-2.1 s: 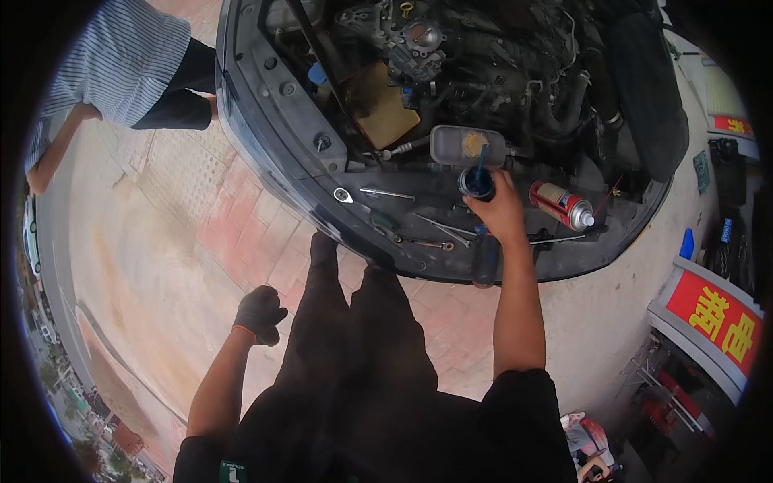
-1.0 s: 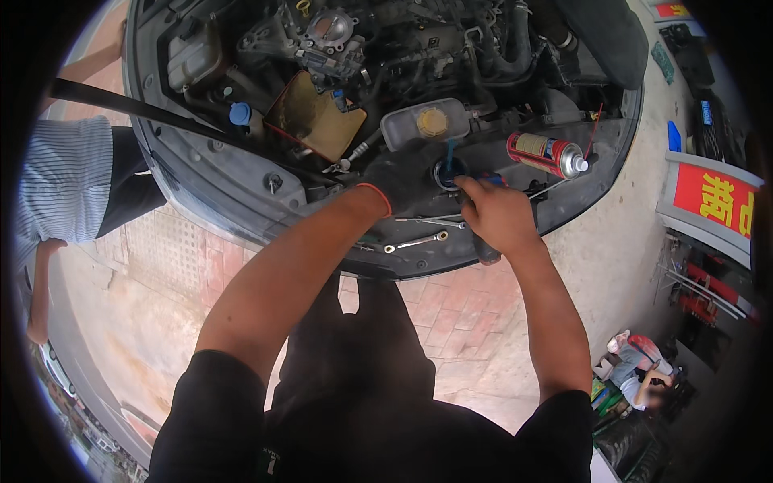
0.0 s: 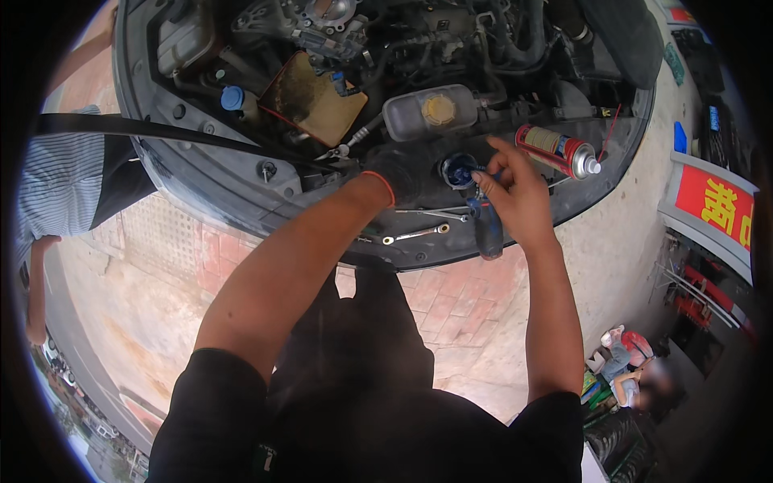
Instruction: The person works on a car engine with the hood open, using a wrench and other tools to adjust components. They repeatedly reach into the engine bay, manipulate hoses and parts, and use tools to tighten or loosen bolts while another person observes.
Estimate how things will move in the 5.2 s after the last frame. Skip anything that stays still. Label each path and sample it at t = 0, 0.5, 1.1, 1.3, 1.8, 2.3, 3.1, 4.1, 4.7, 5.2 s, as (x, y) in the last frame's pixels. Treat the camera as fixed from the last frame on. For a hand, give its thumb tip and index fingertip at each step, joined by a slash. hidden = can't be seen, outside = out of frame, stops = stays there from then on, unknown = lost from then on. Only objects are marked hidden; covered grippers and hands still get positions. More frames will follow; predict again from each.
left hand: (455, 181)/(457, 142) (450, 178)/(455, 148) (460, 186)/(459, 139) (433, 180)/(431, 133) (231, 168)/(238, 159) (240, 30)/(251, 18) (252, 24)/(263, 15) (251, 28)/(261, 21) (246, 32)/(258, 21) (245, 32)/(255, 21)
right hand: (485, 174)/(489, 157) (476, 209)/(464, 171) (504, 242)/(484, 200) (490, 264)/(471, 221) (280, 206)/(277, 172) (326, 105)/(333, 67) (324, 77)/(341, 49) (329, 91)/(345, 59) (323, 78)/(341, 51) (333, 98)/(344, 60)

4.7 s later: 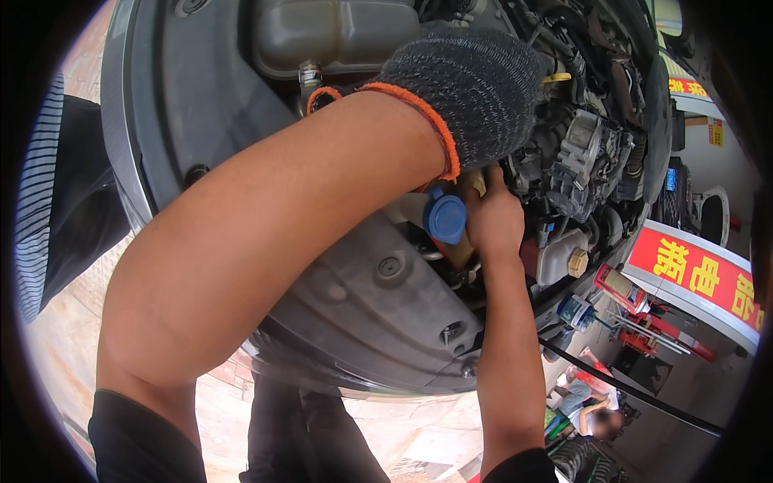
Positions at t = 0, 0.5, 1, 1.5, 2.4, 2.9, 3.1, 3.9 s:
left hand: (506, 106)/(508, 92) (504, 106)/(504, 89) (507, 105)/(511, 90) (505, 101)/(514, 88) (502, 99)/(519, 87) (477, 85)/(500, 76) (474, 81)/(495, 69) (471, 93)/(493, 90)
right hand: (472, 184)/(493, 154) (473, 212)/(497, 168) (476, 227)/(507, 191) (470, 187)/(497, 155) (475, 226)/(504, 192) (558, 401)/(569, 382) (574, 369)/(595, 345) (569, 333)/(570, 324)

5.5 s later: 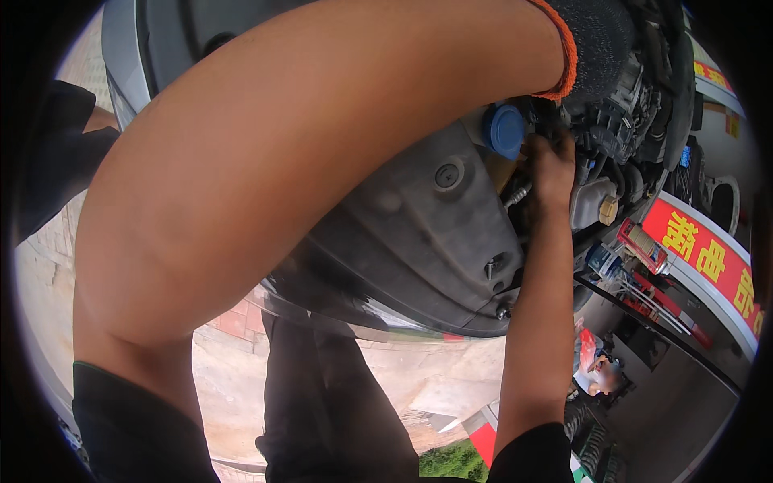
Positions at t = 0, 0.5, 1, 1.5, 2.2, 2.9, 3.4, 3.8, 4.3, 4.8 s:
left hand: (594, 59)/(595, 40) (608, 67)/(606, 50) (611, 72)/(607, 57) (609, 64)/(604, 48) (598, 59)/(593, 44) (597, 47)/(592, 35) (525, 30)/(535, 4) (400, 53)/(416, 13) (404, 52)/(421, 22) (391, 57)/(393, 23)
right hand: (533, 136)/(550, 127) (534, 147)/(556, 126) (521, 150)/(539, 118) (518, 147)/(537, 110) (509, 115)/(529, 102) (528, 192)/(554, 158) (581, 333)/(603, 311) (583, 280)/(591, 259) (587, 281)/(595, 259) (610, 330)/(622, 306)

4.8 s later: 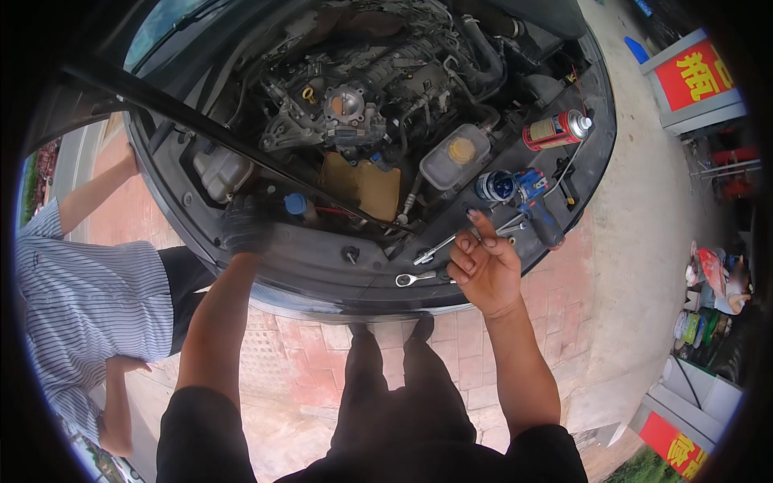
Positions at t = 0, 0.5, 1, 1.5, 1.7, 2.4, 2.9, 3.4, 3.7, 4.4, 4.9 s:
right hand: (489, 241)/(473, 213) (396, 198)/(392, 173) (391, 160)/(387, 131) (392, 161)/(387, 136) (391, 154)/(382, 128) (378, 168)/(356, 145) (386, 153)/(380, 131) (404, 187)/(395, 169) (411, 158)/(433, 138) (517, 212)/(511, 186) (531, 216)/(525, 192)

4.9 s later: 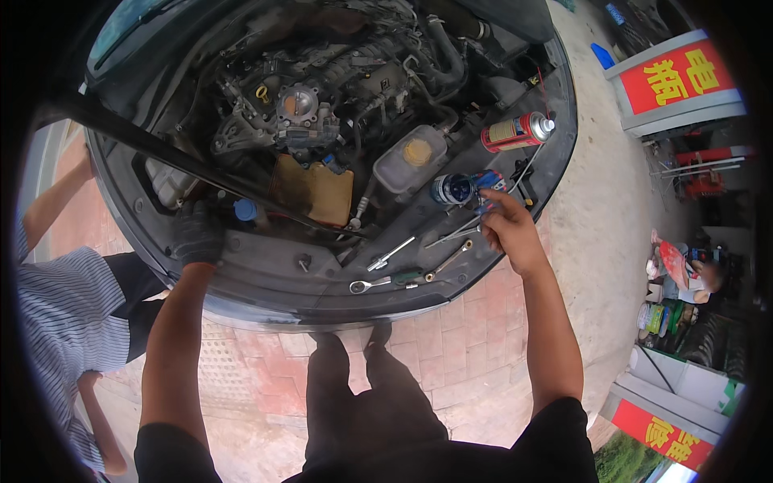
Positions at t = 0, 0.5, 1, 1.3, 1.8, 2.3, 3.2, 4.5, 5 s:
right hand: (489, 218)/(483, 194) (345, 193)/(366, 171) (333, 179)/(337, 165) (329, 176)/(334, 161) (337, 150)/(339, 121) (339, 155)/(336, 128) (343, 165)/(331, 134) (334, 156)/(309, 131) (341, 149)/(346, 129)

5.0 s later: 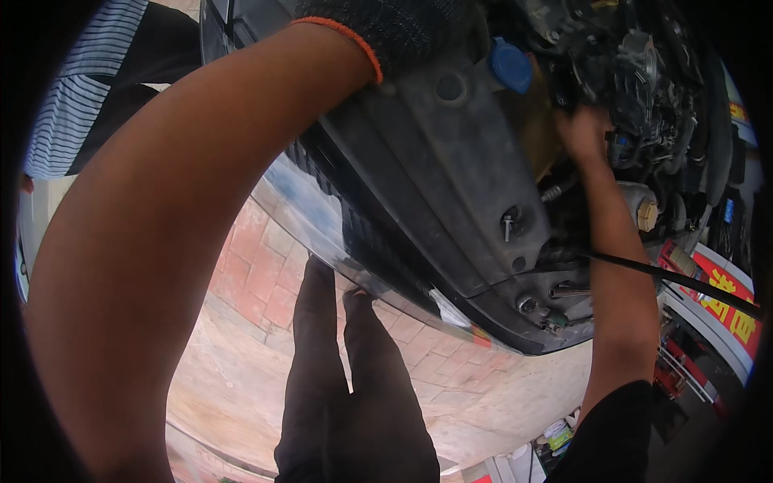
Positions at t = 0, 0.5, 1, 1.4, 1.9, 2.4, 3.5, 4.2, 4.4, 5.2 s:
left hand: (460, 3)/outside outside (462, 5)/outside (465, 4)/outside outside outside (476, 3)/outside outside outside outside
right hand: (558, 116)/(575, 105) (554, 123)/(554, 72) (564, 125)/(581, 96) (572, 170)/(585, 131) (636, 335)/(652, 310) (634, 312)/(647, 282) (567, 149)/(591, 115) (569, 113)/(577, 75) (573, 114)/(585, 81) (575, 119)/(587, 104)

